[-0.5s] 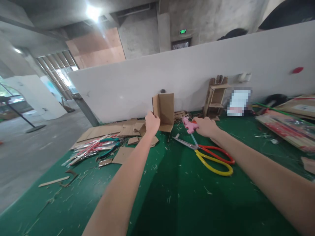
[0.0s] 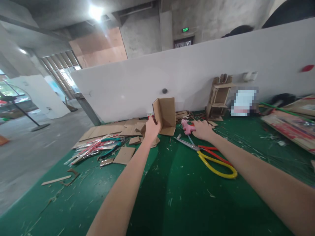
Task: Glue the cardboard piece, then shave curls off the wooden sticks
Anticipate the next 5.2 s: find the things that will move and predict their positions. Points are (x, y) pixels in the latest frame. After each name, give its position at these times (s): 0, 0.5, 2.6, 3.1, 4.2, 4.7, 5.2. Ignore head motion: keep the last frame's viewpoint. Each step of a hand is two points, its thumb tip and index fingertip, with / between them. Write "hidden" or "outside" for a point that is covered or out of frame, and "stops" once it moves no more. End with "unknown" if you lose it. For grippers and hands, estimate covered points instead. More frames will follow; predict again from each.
pink glue gun: (188, 128) (197, 117) (196, 126) stops
clear and red plastic wrappers: hidden hidden (95, 94) (184, 133) (123, 131) hidden hidden
bunch of wooden sticks: hidden hidden (94, 95) (184, 134) (233, 140) (219, 154) (190, 156)
left hand: (158, 121)/(156, 121) (162, 132)/(162, 129) (102, 100)/(105, 99) (194, 147)/(187, 158) (137, 142)/(137, 149) unknown
right hand: (194, 130)/(193, 123) (194, 122)/(197, 120) (190, 146)/(193, 138) (198, 138)/(194, 128) (270, 101)/(269, 117) (235, 114)/(236, 129) (204, 134)/(194, 141)

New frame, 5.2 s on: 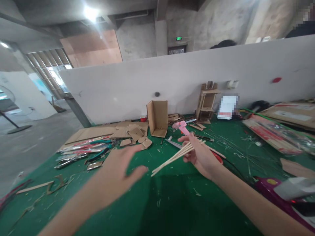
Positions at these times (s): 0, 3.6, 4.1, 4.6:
bunch of wooden sticks: (177, 156) hidden (109, 149) (109, 151)
right hand: (190, 135)/(181, 142) (186, 142)/(184, 149) (184, 145)/(182, 150) (184, 144)/(181, 150)

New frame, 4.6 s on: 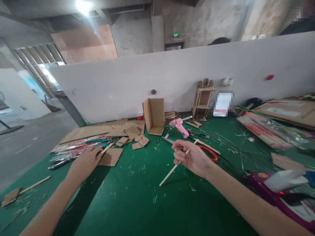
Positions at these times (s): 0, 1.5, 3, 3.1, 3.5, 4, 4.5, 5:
bunch of wooden sticks: (104, 150) (84, 164) stops
thin wooden stick: (177, 164) (149, 138) (152, 141) (153, 140) (152, 143) (151, 142) stops
utility knife: hidden hidden (211, 115) (206, 118) (179, 131) (181, 145) (167, 158) (176, 160)
left hand: (103, 153)/(103, 151) (148, 125)/(146, 118) (152, 129)/(154, 120) (151, 129)/(153, 120) (151, 129)/(152, 118) (149, 128)/(150, 119) (154, 122)/(156, 117) (150, 124)/(153, 117)
right hand: (179, 141)/(176, 147) (176, 152)/(178, 145) (212, 116)/(213, 113) unknown

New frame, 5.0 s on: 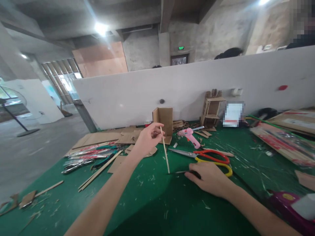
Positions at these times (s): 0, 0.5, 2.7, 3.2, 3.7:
thin wooden stick: hidden hidden (108, 165) (163, 167) (163, 156)
utility knife: (188, 172) (190, 150) (185, 151) (181, 154) (194, 148)
left hand: (163, 134)/(165, 127) (168, 141)/(167, 141) (110, 163)/(109, 165) (153, 170)/(161, 168) (144, 136)/(143, 139)
right hand: (187, 172)/(195, 176) (194, 157)/(199, 168) (187, 158)/(185, 163) (177, 167)/(174, 165) (186, 154)/(185, 157)

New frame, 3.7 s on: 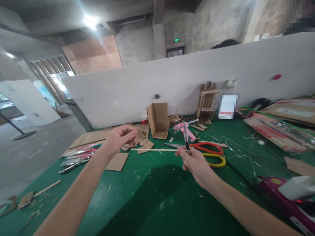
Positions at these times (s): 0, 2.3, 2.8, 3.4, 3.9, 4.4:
thin wooden stick: (155, 150) (155, 147) (154, 149) (160, 141) (158, 135) (163, 146)
utility knife: (187, 141) (183, 142) (181, 143) (187, 141) (178, 140) (177, 146)
right hand: (178, 147)/(178, 150) (175, 152)/(177, 154) (175, 153)/(175, 155) (179, 149)/(178, 152) (179, 149)/(176, 155) (184, 150)/(183, 153)

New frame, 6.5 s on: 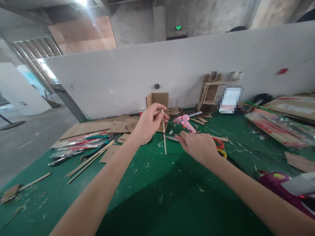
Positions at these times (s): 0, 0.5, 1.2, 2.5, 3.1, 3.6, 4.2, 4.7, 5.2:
utility knife: (175, 139) (173, 150) (172, 138) (174, 139) (174, 140) (173, 139) (171, 138) (173, 139) (172, 148)
right hand: (178, 137)/(185, 139) (178, 145)/(185, 147) (175, 140)/(182, 142) (175, 144)/(184, 145) (176, 145)/(184, 147) (176, 144)/(184, 146) (175, 142)/(182, 144) (174, 145)/(182, 147) (175, 146)/(183, 149)

